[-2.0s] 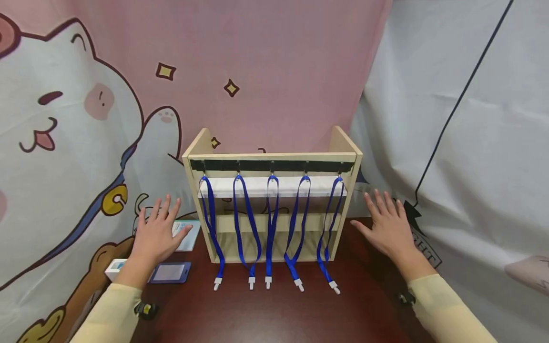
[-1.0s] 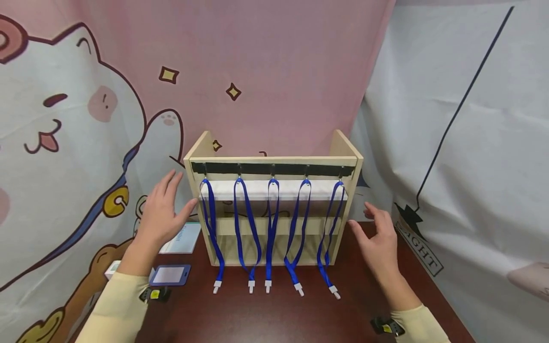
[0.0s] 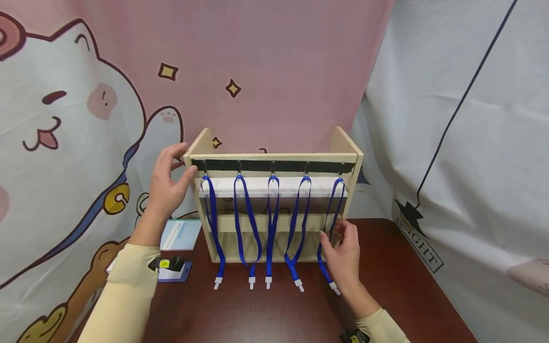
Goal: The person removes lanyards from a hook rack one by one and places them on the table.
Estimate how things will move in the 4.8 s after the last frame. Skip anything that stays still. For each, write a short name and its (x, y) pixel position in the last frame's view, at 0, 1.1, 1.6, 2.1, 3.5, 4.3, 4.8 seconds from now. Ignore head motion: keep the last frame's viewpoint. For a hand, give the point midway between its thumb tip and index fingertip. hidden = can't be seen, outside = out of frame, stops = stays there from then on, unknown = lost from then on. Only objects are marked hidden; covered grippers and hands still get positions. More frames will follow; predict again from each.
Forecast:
blue lanyard with white clip: (328, 229) (328, 221) (329, 218) (342, 208) (350, 190) (381, 199) (378, 206)
right hand: (335, 228) (333, 228) (337, 226) (353, 210) (373, 162) (402, 166) (395, 178)

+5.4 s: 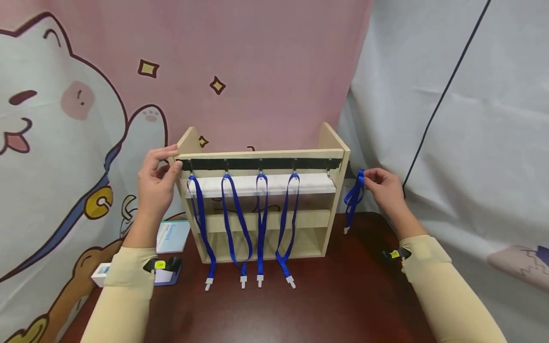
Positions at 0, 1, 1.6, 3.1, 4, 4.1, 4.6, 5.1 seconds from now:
blue lanyard with white clip: (354, 197) (360, 228) (353, 236) (351, 246) stops
blue lanyard with white clip: (288, 229) (288, 229) (288, 229) (288, 229) (288, 229) (288, 229) (288, 229) (280, 220)
right hand: (370, 176) (370, 206) (358, 224) (360, 241) (315, 217) (309, 214) (291, 204) (286, 204)

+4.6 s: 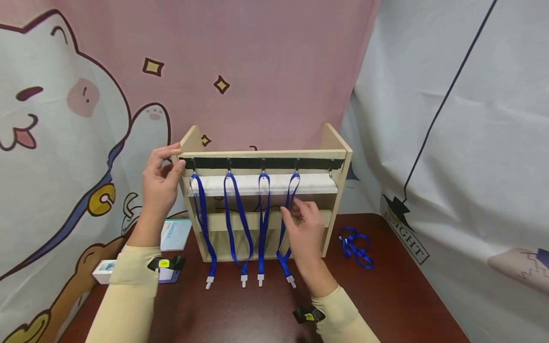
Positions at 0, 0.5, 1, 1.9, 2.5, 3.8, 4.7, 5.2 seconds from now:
blue lanyard with white clip: (284, 226) (281, 220) (288, 219) (300, 224) (333, 211) (385, 210) (373, 246) (366, 260)
right hand: (293, 204) (287, 204) (296, 201) (312, 197) (346, 182) (406, 183) (389, 219) (381, 233)

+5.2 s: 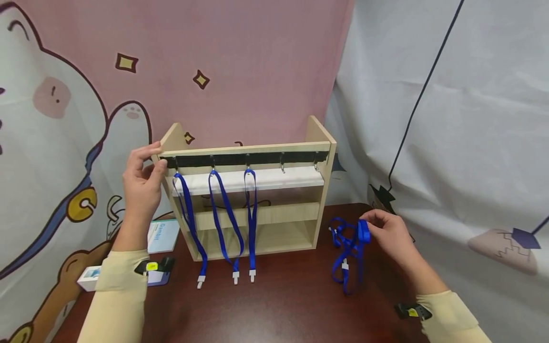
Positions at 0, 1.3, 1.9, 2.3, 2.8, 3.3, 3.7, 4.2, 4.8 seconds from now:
blue lanyard with white clip: (353, 251) (344, 271) (339, 269) (338, 268) (341, 276) stops
right hand: (368, 222) (348, 264) (347, 267) (345, 262) (322, 245) (277, 222) (259, 218) (252, 216) (252, 215)

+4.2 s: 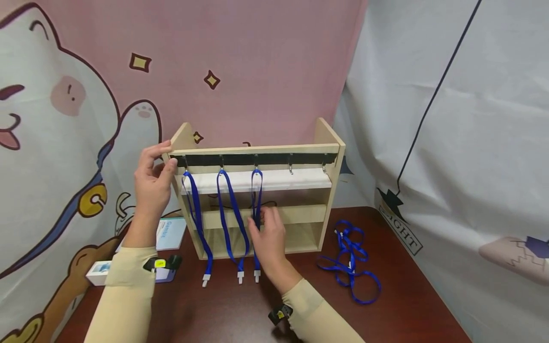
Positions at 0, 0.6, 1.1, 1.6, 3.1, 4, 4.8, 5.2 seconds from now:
blue lanyard with white clip: (256, 221) (257, 221) (262, 218) (264, 214) (277, 224) (303, 241) (313, 271) (316, 281)
right hand: (259, 216) (259, 215) (266, 217) (270, 218) (284, 196) (315, 212) (327, 246) (331, 254)

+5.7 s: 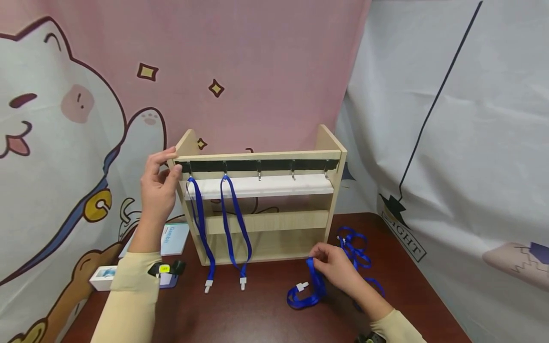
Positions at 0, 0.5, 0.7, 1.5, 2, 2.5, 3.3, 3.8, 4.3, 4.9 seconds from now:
blue lanyard with white clip: (307, 289) (300, 291) (299, 293) (296, 297) (297, 298) (308, 297) stops
blue lanyard with white clip: (236, 231) (236, 231) (236, 231) (236, 231) (236, 231) (236, 231) (236, 231) (227, 225) (223, 222) (223, 218)
right hand: (317, 261) (305, 269) (303, 271) (298, 278) (298, 277) (288, 261) (239, 211) (228, 209) stops

